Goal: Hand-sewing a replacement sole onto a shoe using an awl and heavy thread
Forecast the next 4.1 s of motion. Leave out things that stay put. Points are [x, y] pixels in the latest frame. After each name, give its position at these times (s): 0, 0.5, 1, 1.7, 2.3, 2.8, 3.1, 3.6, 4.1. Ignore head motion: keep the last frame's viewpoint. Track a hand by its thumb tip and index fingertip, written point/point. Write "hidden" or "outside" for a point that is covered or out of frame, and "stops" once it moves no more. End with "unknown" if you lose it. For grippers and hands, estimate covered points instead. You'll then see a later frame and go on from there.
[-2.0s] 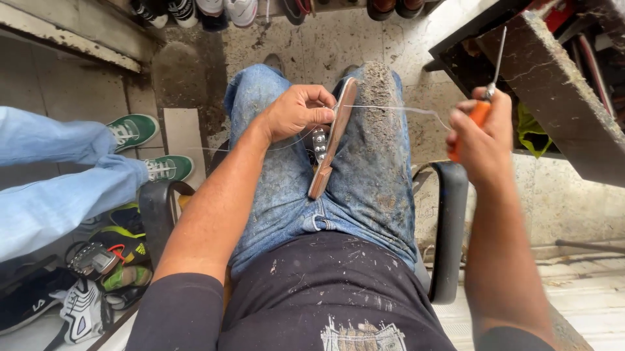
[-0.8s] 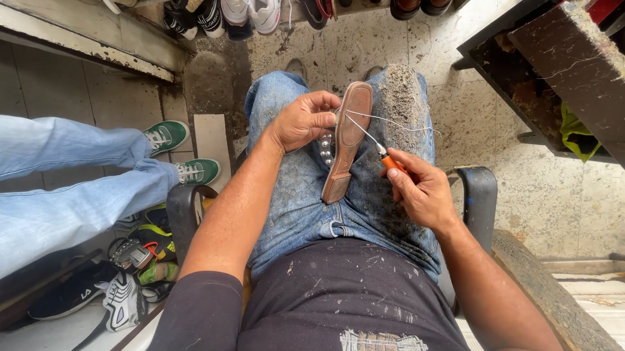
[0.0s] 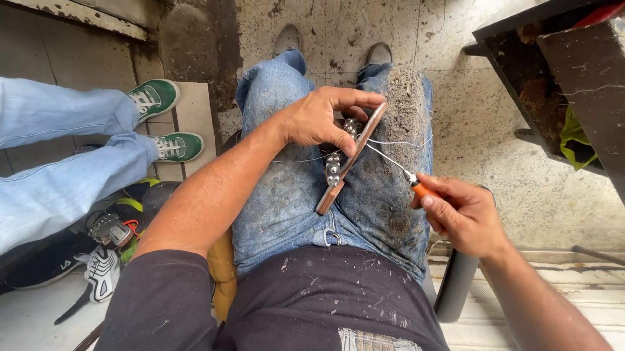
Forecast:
studded sandal with brown sole: [351, 159] [345, 151] [346, 148] [346, 159] [347, 159] [348, 161] [348, 160] [342, 162] [338, 182]
orange-handled awl: [422, 190] [423, 182] [420, 177] [416, 174] [416, 172] [417, 170] [416, 170] [410, 173] [393, 190]
left hand: [357, 156]/[382, 98] [347, 151]/[380, 105] [347, 150]/[378, 104] [351, 152]/[376, 105] [353, 152]/[377, 106] [353, 151]/[378, 104] [353, 149]/[378, 101] [353, 152]/[375, 99] [356, 180]/[342, 155]
right hand: [425, 201]/[419, 178] [420, 195]/[414, 170] [417, 192]/[413, 173] [414, 182]/[408, 165] [411, 183]/[409, 170] [419, 179]/[413, 176] [409, 176]/[404, 164] [401, 180]/[398, 162] [380, 194]/[385, 171]

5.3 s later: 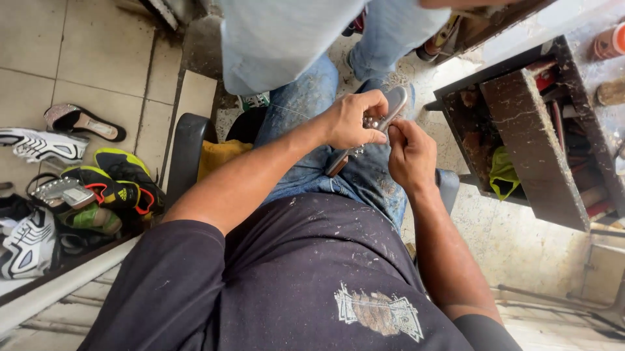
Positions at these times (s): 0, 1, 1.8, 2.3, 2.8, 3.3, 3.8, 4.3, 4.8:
studded sandal with brown sole: [368, 135] [336, 134] [342, 133] [363, 120] [370, 127] [374, 125] [377, 123] [373, 120] [380, 116]
orange-handled awl: hidden [370, 136] hidden hidden hidden [420, 137] hidden hidden hidden
heavy white thread: [291, 110] [275, 110] [280, 104] [284, 100] [348, 118] [354, 111] [293, 103] [353, 100] [300, 117]
left hand: [385, 141]/[384, 116] [346, 129]/[342, 120] [351, 124]/[350, 119] [378, 108]/[378, 99] [342, 138]/[343, 110] [342, 118]/[343, 80] [372, 132]/[373, 95] [324, 80]/[325, 89] [383, 124]/[378, 113]
right hand: [392, 125]/[388, 128] [364, 136]/[357, 130] [366, 133]/[356, 126] [381, 114]/[378, 113] [400, 118]/[396, 115] [412, 141]/[427, 118] [405, 115]/[405, 107] [404, 109]/[403, 108] [405, 107]/[401, 108]

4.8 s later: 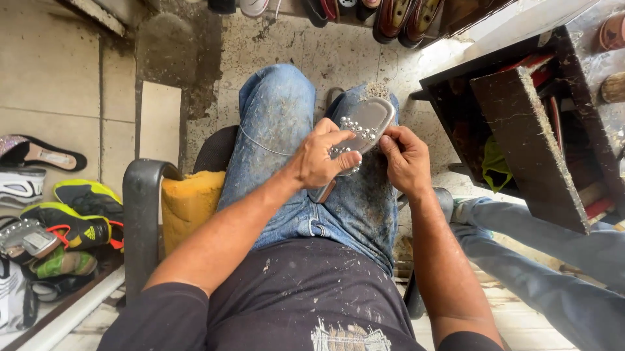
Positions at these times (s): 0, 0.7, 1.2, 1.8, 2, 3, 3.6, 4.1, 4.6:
studded sandal with brown sole: [354, 144] [356, 148] [352, 146] [337, 131] [335, 143] stops
orange-handled awl: hidden hidden hidden [417, 149] [407, 164] [360, 228] stops
heavy white thread: [264, 147] [264, 147] [264, 147] [367, 95] [371, 119] [346, 103] [361, 115] [364, 110] [355, 106]
left hand: [358, 158]/[352, 139] [366, 162]/[367, 132] [373, 160]/[353, 144] [351, 137]/[335, 127] [344, 130]/[327, 104] [338, 129]/[342, 97] [346, 135]/[349, 97] [341, 132]/[344, 94] [336, 129]/[341, 90]
right hand: [382, 132]/[378, 133] [384, 141]/[381, 148] [370, 141]/[376, 141] [389, 171]/[411, 165] [328, 243]/[330, 210] [347, 109]/[353, 95] [374, 119]/[380, 107] [375, 119]/[392, 101] [363, 111]/[374, 100]

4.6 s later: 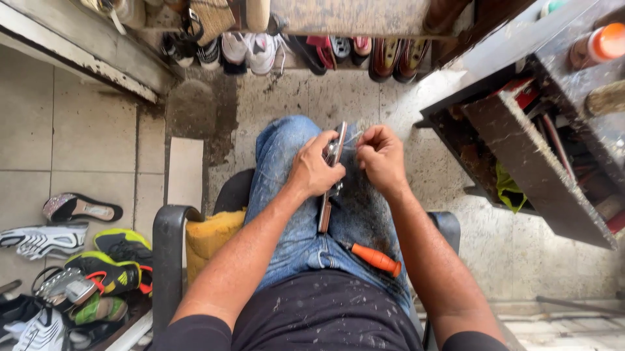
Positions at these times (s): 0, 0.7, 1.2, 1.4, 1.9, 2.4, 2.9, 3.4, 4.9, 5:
heavy white thread: [352, 144] [342, 142] [342, 147] [341, 148] [356, 167] [364, 156] [371, 143] [380, 149] [289, 162] [287, 160]
left hand: [335, 166]/[337, 132] [334, 160]/[332, 130] [328, 163]/[330, 135] [333, 163]/[331, 136] [327, 164]/[329, 139] [329, 171]/[328, 147] [335, 166]/[320, 134] [231, 173]/[225, 156] [260, 174]/[257, 165] [252, 156]/[225, 132]
right hand: [359, 148]/[367, 137] [353, 144]/[361, 139] [351, 151]/[364, 139] [350, 145]/[362, 139] [381, 188]/[383, 172] [392, 158]/[413, 181] [415, 143]/[421, 127] [450, 154]/[460, 151] [349, 180]/[373, 133] [367, 204]/[383, 171]

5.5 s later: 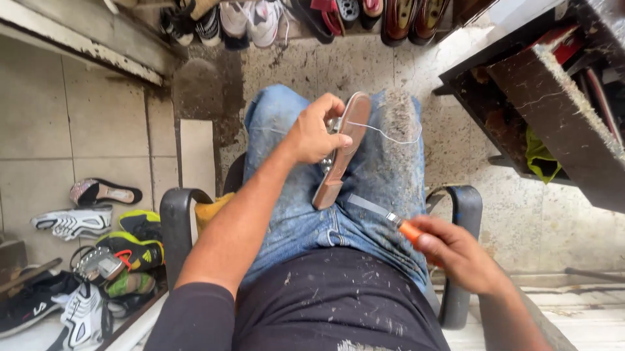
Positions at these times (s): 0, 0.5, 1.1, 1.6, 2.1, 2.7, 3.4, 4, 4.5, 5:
studded sandal with brown sole: [342, 151] [348, 157] [348, 160] [351, 165] [352, 165] [352, 154] [352, 155] [349, 155] [345, 152] [343, 152]
orange-handled awl: [410, 232] [394, 182] [392, 181] [409, 188] [416, 182] [407, 172] [404, 170] [416, 165] [412, 158] [401, 153]
left hand: [346, 142]/[340, 119] [342, 141]/[346, 113] [341, 144]/[347, 118] [357, 144]/[360, 126] [359, 148]/[362, 131] [351, 142]/[364, 108] [351, 144]/[365, 109] [350, 150]/[372, 108] [347, 149]/[369, 109] [345, 147]/[366, 109]
right hand: [418, 239]/[403, 229] [393, 188]/[393, 171] [390, 187]/[391, 171] [410, 197]/[407, 170] [416, 194]/[410, 169] [405, 187]/[401, 164] [401, 185]/[396, 162] [420, 182]/[408, 163] [412, 178]/[402, 160] [405, 177]/[396, 159]

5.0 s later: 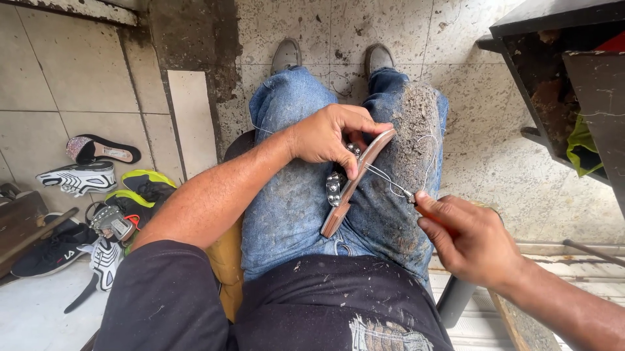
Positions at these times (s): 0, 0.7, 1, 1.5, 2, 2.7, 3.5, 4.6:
studded sandal with brown sole: [353, 181] [354, 181] [353, 180] [353, 181] [354, 182] [358, 188] [352, 185] [365, 196]
orange-handled awl: [423, 208] [424, 202] [423, 198] [421, 197] [427, 199] [429, 228] [412, 217] hidden
heavy white thread: [396, 192] [396, 192] [396, 192] [396, 192] [396, 192] [396, 192] [396, 192] [318, 203]
left hand: [356, 177]/[388, 128] [357, 176]/[389, 125] [357, 174]/[387, 123] [357, 174]/[388, 121] [365, 176]/[388, 117] [373, 172]/[374, 146] [365, 168]/[362, 141] [278, 195]/[282, 189]
right hand: [423, 225]/[416, 200] [424, 218]/[417, 190] [419, 215]/[416, 201] [421, 216]/[415, 186] [423, 204]/[416, 184] [426, 236]/[421, 220] [409, 228]/[404, 208] [406, 184]/[408, 182]

